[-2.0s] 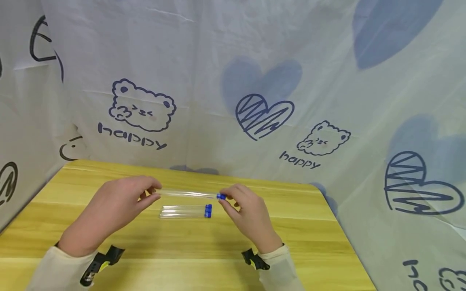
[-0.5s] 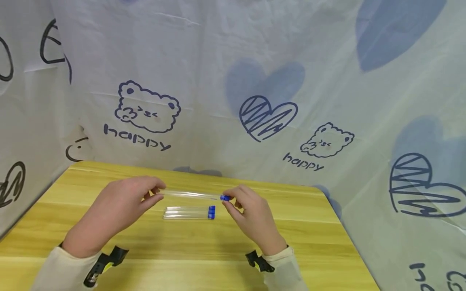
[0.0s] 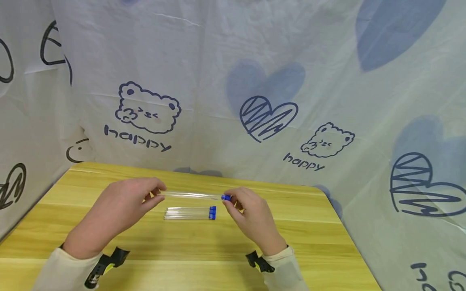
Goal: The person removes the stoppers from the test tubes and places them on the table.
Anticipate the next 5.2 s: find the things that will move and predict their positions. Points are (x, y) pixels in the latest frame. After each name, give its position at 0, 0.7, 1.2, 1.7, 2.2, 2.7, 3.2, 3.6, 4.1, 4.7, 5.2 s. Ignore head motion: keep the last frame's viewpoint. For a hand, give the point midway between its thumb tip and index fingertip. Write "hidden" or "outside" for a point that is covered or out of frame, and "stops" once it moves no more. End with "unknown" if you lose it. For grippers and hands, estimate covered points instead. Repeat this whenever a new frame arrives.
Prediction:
clear test tube: (192, 196) (192, 195) (192, 195) (192, 196) (191, 196) (192, 196) (191, 197) (188, 214) (191, 220) (190, 223) (189, 223)
blue stopper: (226, 197) (226, 196) (225, 197) (226, 198) (226, 198) (226, 198) (234, 195) (236, 194) (235, 195) (233, 198) (232, 197)
left hand: (167, 193) (167, 194) (167, 194) (167, 194) (167, 194) (167, 194) (168, 196) (167, 212) (173, 216) (170, 220) (170, 215)
right hand: (222, 197) (222, 195) (222, 196) (222, 197) (221, 197) (222, 197) (229, 194) (232, 194) (230, 194) stops

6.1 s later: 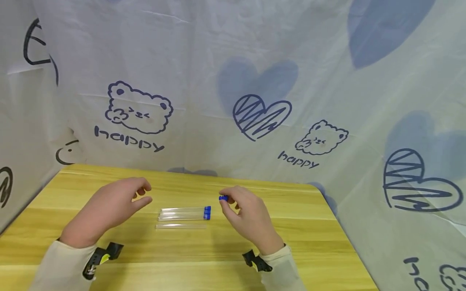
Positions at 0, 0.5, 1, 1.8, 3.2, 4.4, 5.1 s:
blue stopper: (224, 198) (221, 201) (220, 203) (225, 203) (253, 216) hidden hidden
right hand: (219, 196) (217, 198) (216, 202) (220, 200) (249, 216) (222, 204) (226, 203)

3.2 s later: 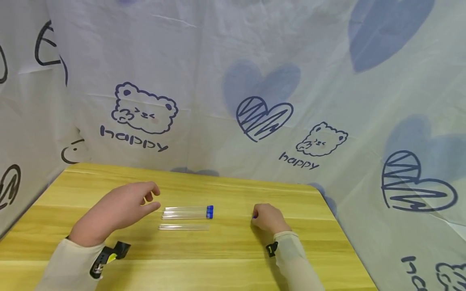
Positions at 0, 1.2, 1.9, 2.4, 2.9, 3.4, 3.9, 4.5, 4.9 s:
right hand: (251, 215) (225, 203) (229, 201) (230, 201) (230, 202) (227, 205) (228, 204) (230, 203) (235, 198)

